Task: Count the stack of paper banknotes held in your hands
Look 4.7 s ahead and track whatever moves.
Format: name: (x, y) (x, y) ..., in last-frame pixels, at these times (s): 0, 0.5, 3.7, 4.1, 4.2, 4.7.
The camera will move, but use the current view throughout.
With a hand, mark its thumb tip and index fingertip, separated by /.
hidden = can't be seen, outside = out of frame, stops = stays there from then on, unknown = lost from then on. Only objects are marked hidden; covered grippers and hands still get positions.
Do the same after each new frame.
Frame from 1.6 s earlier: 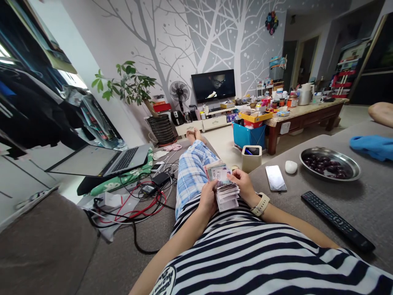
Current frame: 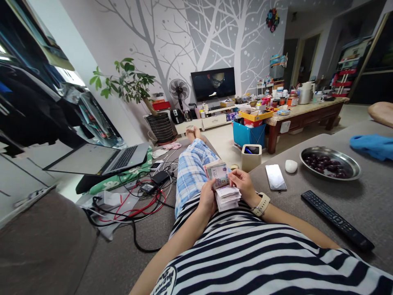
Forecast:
stack of paper banknotes: (223, 185) (224, 185) (223, 171) (225, 172) (224, 175) (226, 179)
left hand: (217, 177)/(218, 176) (218, 178)/(219, 178) (219, 168)/(221, 168) (220, 168)/(220, 167) (220, 169)/(220, 168) (219, 170)/(221, 172)
right hand: (228, 173)/(230, 180) (228, 173)/(233, 179) (241, 140)/(239, 132) (238, 162)/(228, 164) (237, 162)/(227, 169) (223, 176)/(226, 178)

